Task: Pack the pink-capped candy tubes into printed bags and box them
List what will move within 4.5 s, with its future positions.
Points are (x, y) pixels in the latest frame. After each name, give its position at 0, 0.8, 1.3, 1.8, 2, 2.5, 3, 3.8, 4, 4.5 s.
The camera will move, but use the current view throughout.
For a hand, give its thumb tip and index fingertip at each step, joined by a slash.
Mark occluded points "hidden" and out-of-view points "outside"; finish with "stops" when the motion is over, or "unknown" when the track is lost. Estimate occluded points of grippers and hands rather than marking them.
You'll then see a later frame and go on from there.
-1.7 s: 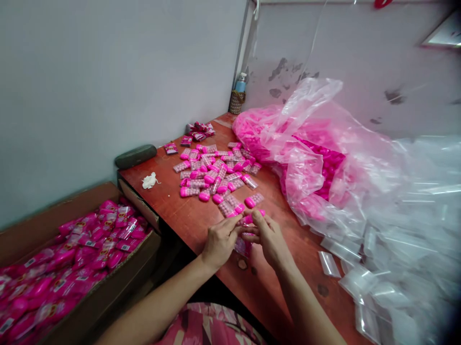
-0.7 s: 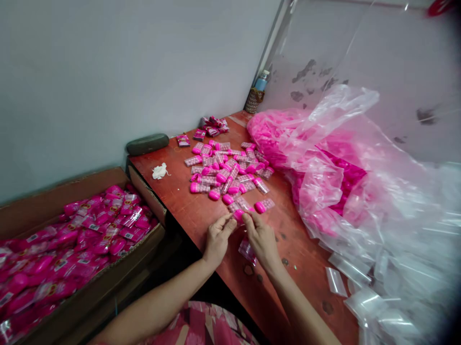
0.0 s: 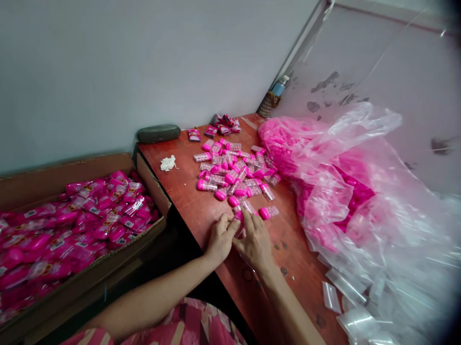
pink-capped candy tube: (269, 213) (269, 213) (269, 213) (269, 213) (269, 211) (280, 230) (279, 243) (249, 242) (252, 243) (257, 244)
pink printed bag: hidden (255, 247) (271, 242) (252, 241) (249, 234) (240, 232) (239, 230) (248, 228) (250, 222) (255, 228)
left hand: (238, 220)/(238, 224) (255, 256)/(260, 244) (262, 254)/(266, 236) (253, 241)/(248, 249) (250, 234)/(247, 241) (241, 222)/(238, 224) (238, 221)/(236, 223) (246, 223)/(244, 229) (256, 231)/(250, 233) (261, 240)/(256, 246)
right hand: (235, 230)/(241, 208) (272, 224)/(279, 209) (273, 247)/(276, 234) (278, 222)/(272, 211) (275, 214)/(267, 204) (279, 235)/(275, 237) (282, 249)/(282, 239) (252, 254)/(252, 244) (252, 256)/(253, 247) (255, 256)/(257, 252)

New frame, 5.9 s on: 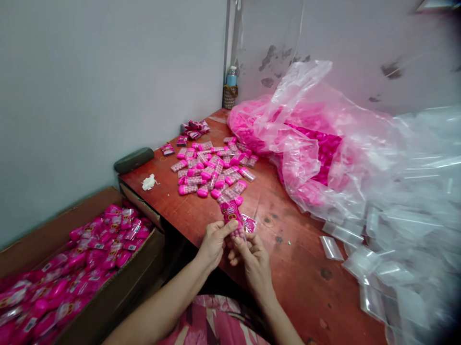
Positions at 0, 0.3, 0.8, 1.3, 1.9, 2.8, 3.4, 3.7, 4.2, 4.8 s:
pink-capped candy tube: (236, 226) (232, 225) (170, 213) hidden hidden hidden hidden hidden hidden hidden
pink printed bag: (231, 215) (230, 216) (166, 210) hidden hidden hidden hidden hidden hidden hidden
pink-capped candy tube: (228, 203) (228, 203) (228, 203) (228, 203) (228, 203) (237, 203) (227, 228) (229, 225) (229, 222) (224, 222)
pink printed bag: hidden hidden hidden (246, 230) (237, 228) (201, 215) (218, 214) (222, 209) (223, 212) (218, 211)
left hand: (236, 222)/(238, 234) (233, 224)/(232, 236) (167, 221)/(184, 215) (245, 231)/(249, 223) (238, 229)/(243, 235) (199, 211)/(200, 212) (214, 211)/(218, 220) (223, 215)/(222, 222) (228, 220)/(229, 228) (226, 220)/(225, 228)
right hand: (237, 238)/(238, 238) (238, 240)/(237, 235) (240, 232)/(242, 233) (268, 236)/(265, 241) (242, 228)/(243, 218) (229, 210)/(232, 207) (221, 236)/(221, 239) (222, 235)/(224, 239) (227, 234)/(226, 236) (227, 239)/(233, 233)

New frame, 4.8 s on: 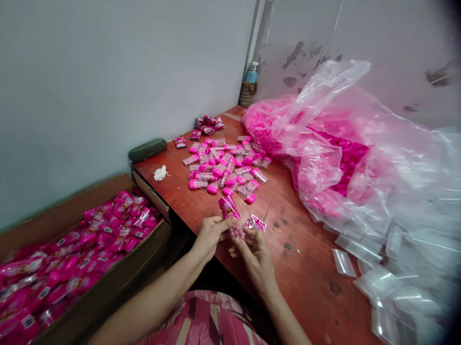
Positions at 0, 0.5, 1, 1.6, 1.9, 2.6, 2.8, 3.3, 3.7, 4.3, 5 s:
pink-capped candy tube: (233, 221) (165, 200) hidden hidden hidden hidden hidden hidden hidden hidden hidden
pink printed bag: (229, 210) (159, 198) hidden hidden hidden hidden hidden hidden hidden hidden hidden
pink-capped candy tube: (246, 195) (246, 195) (246, 195) (246, 195) (247, 196) (253, 198) (250, 219) (232, 226) (236, 224) (235, 230) (236, 244)
pink printed bag: hidden hidden (257, 232) (251, 228) (238, 227) (214, 214) (217, 212) (225, 210) (230, 206) (232, 211) (241, 227)
left hand: (237, 220)/(235, 228) (173, 207)/(183, 205) (255, 233)/(261, 225) (250, 229)/(254, 232) (239, 226)/(239, 231) (210, 207)/(210, 209) (213, 206)/(212, 209) (225, 206)/(225, 213) (235, 215)/(235, 225) (237, 220)/(236, 233) (244, 235)/(244, 245)
right hand: (237, 239)/(243, 234) (249, 234)/(251, 235) (271, 238)/(269, 244) (256, 228)/(256, 217) (255, 200)/(244, 191) (249, 201)/(254, 199) (246, 214)/(245, 218) (230, 229)/(227, 235) (231, 229)/(232, 236) (235, 227)/(233, 237) (246, 208)/(247, 207)

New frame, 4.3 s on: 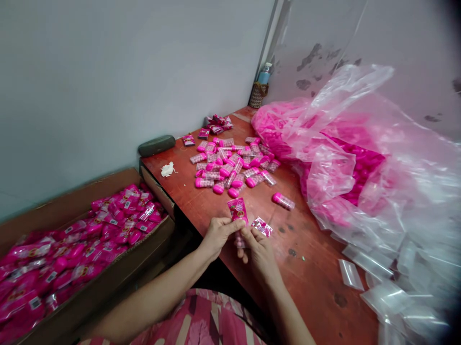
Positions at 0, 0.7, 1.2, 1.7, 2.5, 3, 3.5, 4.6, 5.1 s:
pink-capped candy tube: (240, 231) (241, 245) (236, 223) (221, 211) hidden hidden hidden hidden hidden
pink printed bag: (238, 212) (246, 229) (235, 208) (217, 207) hidden hidden hidden hidden hidden
pink-capped candy tube: (283, 201) (283, 201) (283, 201) (283, 201) (283, 201) (283, 201) (281, 205) (255, 230) (253, 230)
pink printed bag: hidden hidden hidden hidden (262, 232) (256, 228) (241, 221) (248, 209) (247, 211)
left hand: (243, 221)/(242, 234) (250, 237)/(248, 246) (237, 214)/(238, 221) (217, 214)/(222, 218) (258, 233)/(263, 228) (259, 227)/(261, 235) (244, 211)/(243, 217) (256, 217)/(254, 225) (258, 221)/(255, 229)
right hand: (241, 228)/(238, 238) (253, 210)/(254, 209) (240, 238)/(240, 234) (249, 225)/(249, 230) (277, 233)/(277, 231) (267, 222)/(265, 213) (278, 209)/(283, 213) (253, 236)/(252, 236) (256, 235)/(253, 236)

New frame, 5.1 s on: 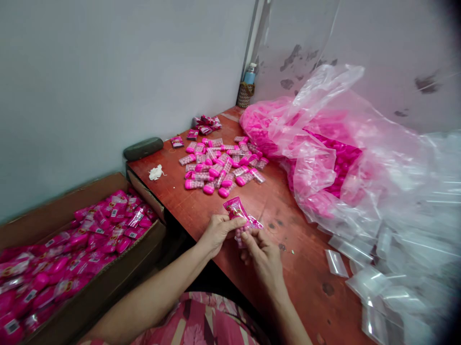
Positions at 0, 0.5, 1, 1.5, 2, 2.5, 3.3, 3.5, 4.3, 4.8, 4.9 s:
pink-capped candy tube: (244, 178) (244, 178) (244, 178) (244, 178) (244, 178) (241, 178) (232, 220) (228, 221) (233, 219) (226, 220) (212, 214)
pink printed bag: hidden hidden hidden (252, 231) (243, 222) (223, 218) (221, 207) (226, 206) (233, 207) (224, 211) (210, 207)
left hand: (246, 219)/(244, 228) (241, 222)/(242, 228) (178, 207)/(188, 196) (249, 230)/(255, 226) (243, 220)/(248, 225) (224, 212)/(221, 219) (221, 202)/(220, 206) (221, 201)/(223, 208) (237, 217)/(238, 225) (232, 220)/(231, 231) (211, 214)/(217, 219)
right hand: (245, 234)/(243, 235) (242, 240)/(244, 228) (255, 226)/(254, 230) (269, 231)/(267, 232) (248, 221)/(248, 211) (247, 180)/(241, 176) (230, 229)/(232, 236) (229, 231)/(228, 237) (233, 228)/(232, 238) (232, 228)/(233, 227) (231, 228)/(232, 224)

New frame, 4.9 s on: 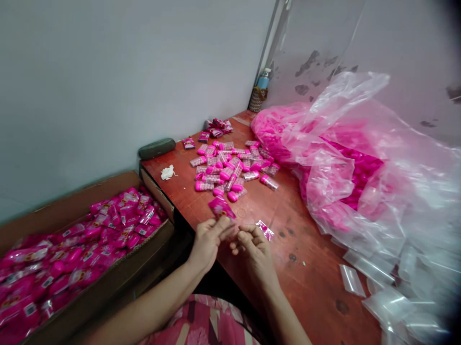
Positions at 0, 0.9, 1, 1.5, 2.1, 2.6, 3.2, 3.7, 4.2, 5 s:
pink-capped candy tube: (269, 181) (269, 181) (269, 181) (269, 179) (252, 222) (250, 227) (249, 224) (233, 226) hidden hidden
pink printed bag: hidden (266, 232) (267, 230) (246, 218) (233, 208) (244, 209) (246, 212) (229, 218) hidden hidden
pink printed bag: hidden hidden hidden hidden hidden hidden hidden hidden (262, 237) (248, 225)
left hand: (224, 217)/(228, 222) (257, 234)/(263, 229) (259, 236)/(265, 226) (249, 222)/(246, 229) (231, 205)/(232, 208) (245, 213)/(245, 221) (252, 224)/(252, 233) (235, 230)/(238, 235) (263, 241)/(268, 227) (246, 225)/(248, 233)
right hand: (242, 233)/(243, 229) (271, 235)/(277, 227) (269, 231)/(274, 222) (269, 182)/(266, 181) (253, 227)/(251, 228) (247, 232)/(247, 236) (246, 234)/(247, 233) (242, 233)/(247, 235) (282, 232)/(278, 237) (252, 219)/(250, 212)

